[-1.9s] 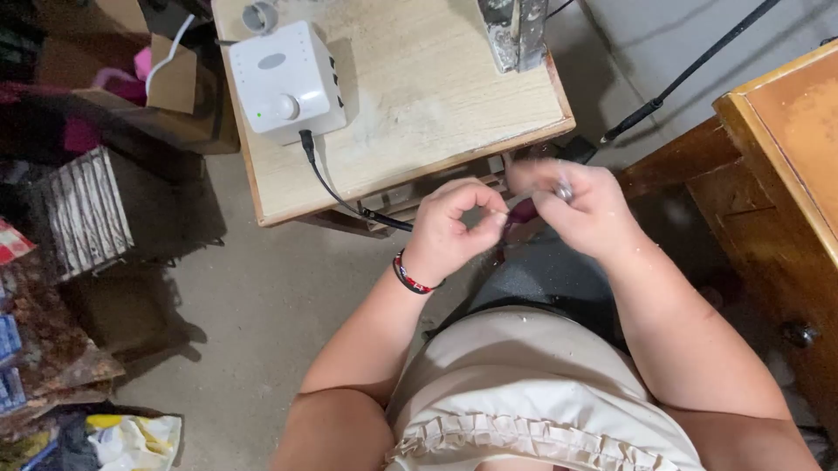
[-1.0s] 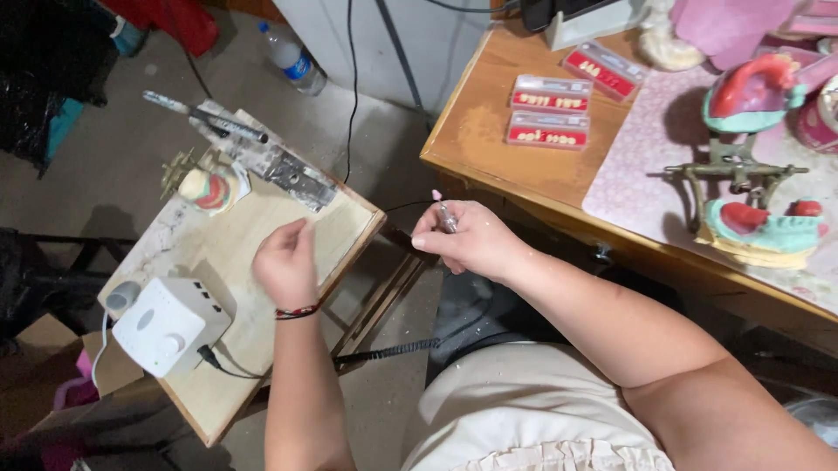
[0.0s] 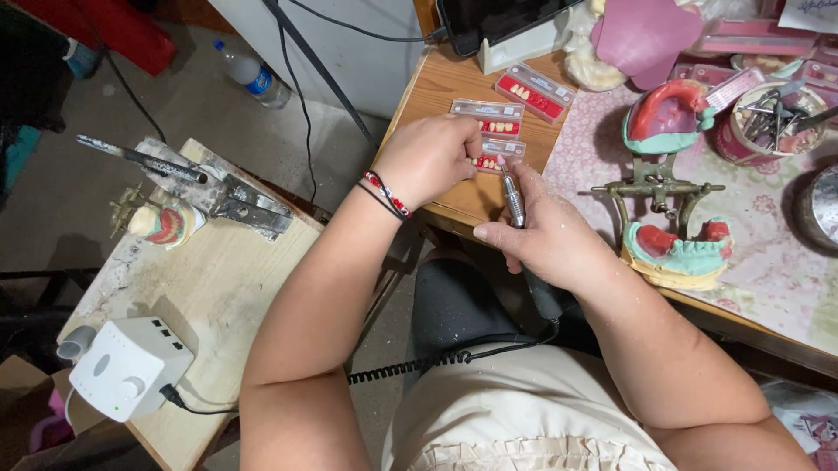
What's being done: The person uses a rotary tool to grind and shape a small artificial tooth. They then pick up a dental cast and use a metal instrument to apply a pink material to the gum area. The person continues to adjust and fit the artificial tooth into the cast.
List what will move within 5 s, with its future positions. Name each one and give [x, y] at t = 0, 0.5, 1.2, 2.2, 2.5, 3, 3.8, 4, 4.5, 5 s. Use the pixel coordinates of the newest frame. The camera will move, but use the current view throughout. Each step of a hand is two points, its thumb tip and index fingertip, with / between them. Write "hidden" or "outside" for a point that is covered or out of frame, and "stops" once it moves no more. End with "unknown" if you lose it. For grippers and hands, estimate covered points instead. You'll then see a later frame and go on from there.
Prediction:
rotary handpiece with pink grinding bit: [517, 213] [514, 212] [512, 212] [340, 307] [275, 352] [246, 374] [284, 364] [283, 360] [281, 366] [289, 359]
small artificial tooth: hidden hidden hidden [292, 347] [234, 395] [222, 410] [244, 375] [241, 380] [239, 394] [243, 388]
left hand: [471, 169]/[468, 158] [472, 170]/[473, 162] [475, 174]/[473, 164] [296, 343]/[289, 342] [240, 392]/[227, 393] [221, 415]/[206, 415] [241, 380]/[228, 376] [245, 377]/[231, 375] [242, 389]/[232, 390] [244, 384]/[239, 386]
right hand: [477, 233]/[510, 167] [476, 230]/[511, 168] [477, 230]/[508, 165] [318, 329]/[320, 329] [267, 381]/[258, 370] [228, 408]/[234, 406] [254, 369]/[250, 370] [255, 369]/[252, 371] [257, 398]/[293, 365] [264, 384]/[302, 361]

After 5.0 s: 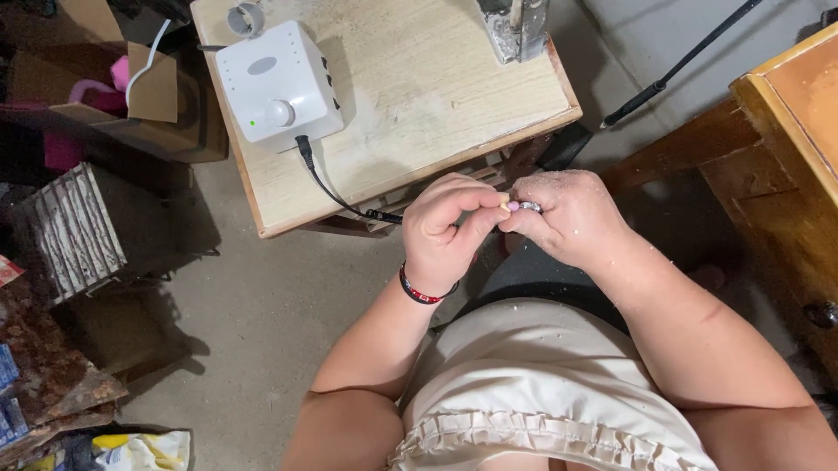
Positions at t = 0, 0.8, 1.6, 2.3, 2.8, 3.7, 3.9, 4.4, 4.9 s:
rotary handpiece with pink grinding bit: [530, 207] [538, 201] [539, 205] [568, 198] [571, 187] [574, 202] [572, 204] [556, 219] [548, 236]
small artificial tooth: [504, 205] [513, 196] [520, 206] [518, 196] [526, 197] [523, 215] [524, 221] [524, 230] [541, 244]
left hand: [508, 202]/[501, 200] [513, 197]/[506, 191] [518, 206]/[518, 197] [516, 198]/[514, 189] [526, 207]/[530, 200] [522, 214]/[524, 208] [527, 225]/[526, 211] [528, 232]/[526, 219] [547, 248]/[543, 236]
right hand: [495, 214]/[527, 217] [507, 202]/[535, 207] [510, 213]/[528, 211] [522, 200]/[524, 207] [530, 192]/[532, 207] [531, 210]/[531, 222] [525, 216]/[528, 228] [523, 229]/[536, 241] [540, 264]/[533, 249]

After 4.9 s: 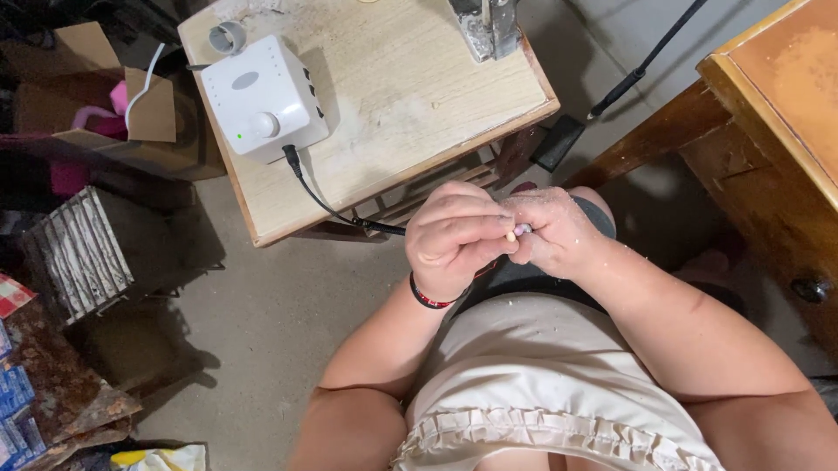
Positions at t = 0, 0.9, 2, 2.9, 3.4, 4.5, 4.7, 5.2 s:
rotary handpiece with pink grinding bit: [526, 229] [528, 228] [531, 218] [558, 200] [558, 198] [537, 224] stops
small artificial tooth: [511, 235] [509, 232] [512, 225] [508, 218] [512, 215] [522, 229] stops
left hand: [516, 239]/[512, 228] [519, 238]/[512, 222] [516, 231]/[514, 218] [506, 221]/[508, 214] [511, 220]/[511, 207] [523, 231]/[522, 220] stops
right hand: [518, 257]/[515, 243] [511, 249]/[516, 240] [515, 243]/[522, 229] [510, 220]/[509, 215] [511, 213]/[518, 221] [526, 249]/[524, 236] [522, 245]/[527, 238] [519, 245]/[527, 235]

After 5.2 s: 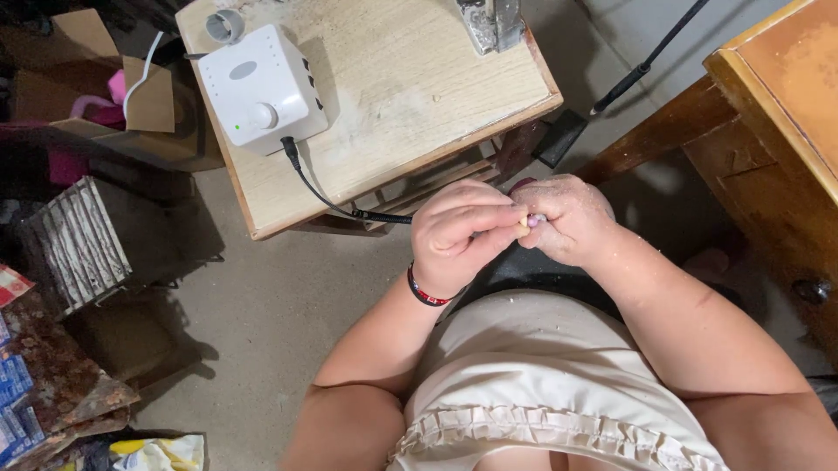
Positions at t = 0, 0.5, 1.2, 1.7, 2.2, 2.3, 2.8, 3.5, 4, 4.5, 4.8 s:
rotary handpiece with pink grinding bit: [540, 218] [545, 212] [548, 208] [548, 211] [543, 217] [543, 217] [538, 216] [540, 216] [560, 172] [401, 131] [353, 103]
left hand: [523, 222]/[525, 213] [525, 221]/[528, 210] [526, 221]/[531, 207] [529, 221]/[530, 208] [535, 225]/[532, 213] [533, 226]/[531, 214] [527, 220]/[526, 209] [532, 219]/[526, 208] [462, 206]/[457, 207] [287, 136]/[316, 133] [315, 127]/[325, 126]
right hand: [518, 240]/[527, 230] [525, 236]/[527, 222] [531, 233]/[535, 217] [530, 228]/[541, 221] [528, 225]/[533, 231] [527, 228]/[529, 232] [525, 217]/[533, 232] [524, 223]/[529, 227] [534, 174]/[544, 193] [394, 145]/[389, 130] [352, 83]/[358, 85]

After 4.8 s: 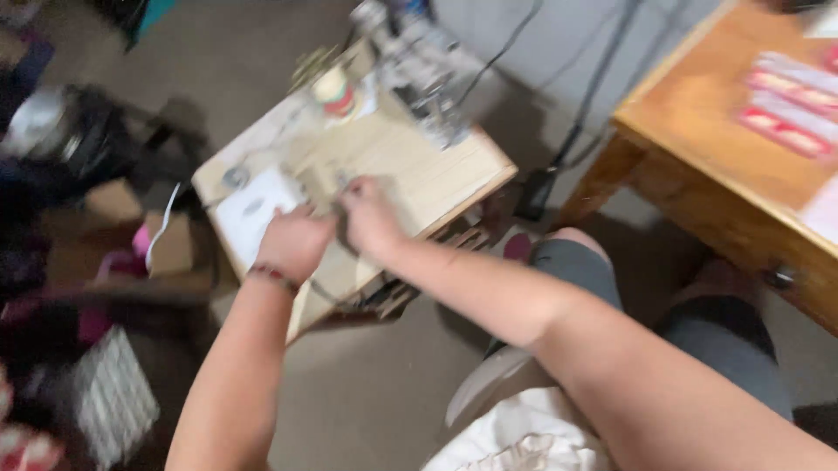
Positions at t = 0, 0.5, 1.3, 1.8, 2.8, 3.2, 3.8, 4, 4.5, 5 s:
rotary handpiece with pink grinding bit: [346, 209] [371, 212] stops
left hand: [318, 235]/[326, 233] [555, 300]/[552, 289] outside outside outside outside outside outside outside outside
right hand: [342, 195]/[347, 195] [601, 322]/[582, 297] outside outside outside outside outside outside outside outside

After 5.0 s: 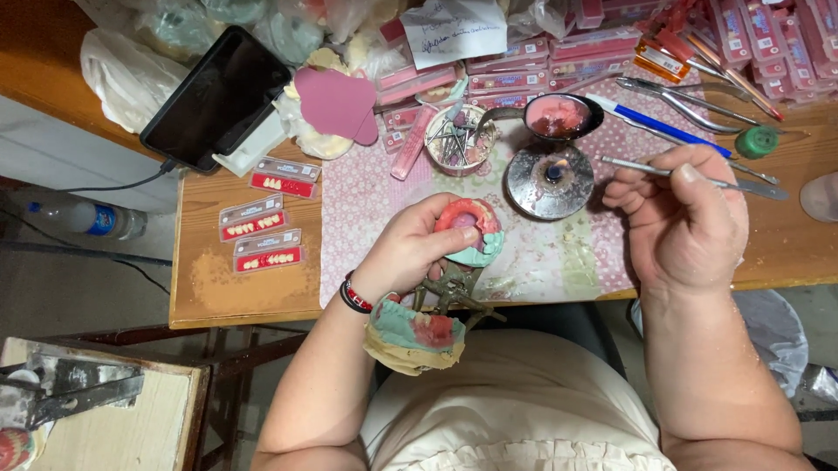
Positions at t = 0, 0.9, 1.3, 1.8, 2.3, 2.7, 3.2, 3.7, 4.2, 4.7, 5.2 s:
small artificial tooth: hidden hidden hidden hidden hidden hidden hidden hidden [439, 242] [428, 261] [465, 262]
dental casts on hinged metal articulator: [443, 284] [442, 287] [441, 290] [440, 287] [441, 290] [433, 253] [434, 241] [449, 257] [438, 260] [432, 263] [446, 277]
metal wax spatula: [681, 175] [573, 241] [578, 248] [689, 181] [685, 178] [631, 196] [649, 215] stops
left hand: [475, 232]/[475, 224] [477, 240]/[485, 223] [476, 243]/[478, 231] [477, 239]/[479, 228] [468, 236]/[474, 214] [405, 196]/[402, 178] [400, 199]/[381, 172] [414, 231]/[388, 192] [428, 245]/[391, 201] [427, 247]/[395, 207] [442, 268]/[403, 225]
right hand: [677, 170]/[663, 165] [597, 245]/[580, 238] [600, 251]/[584, 248] [682, 176]/[669, 167] [679, 267]/[679, 167] [624, 206]/[630, 214] [577, 244]/[583, 245] [504, 217]/[481, 201] [453, 243]/[454, 227] [439, 263]/[434, 243] [463, 280]/[467, 229]

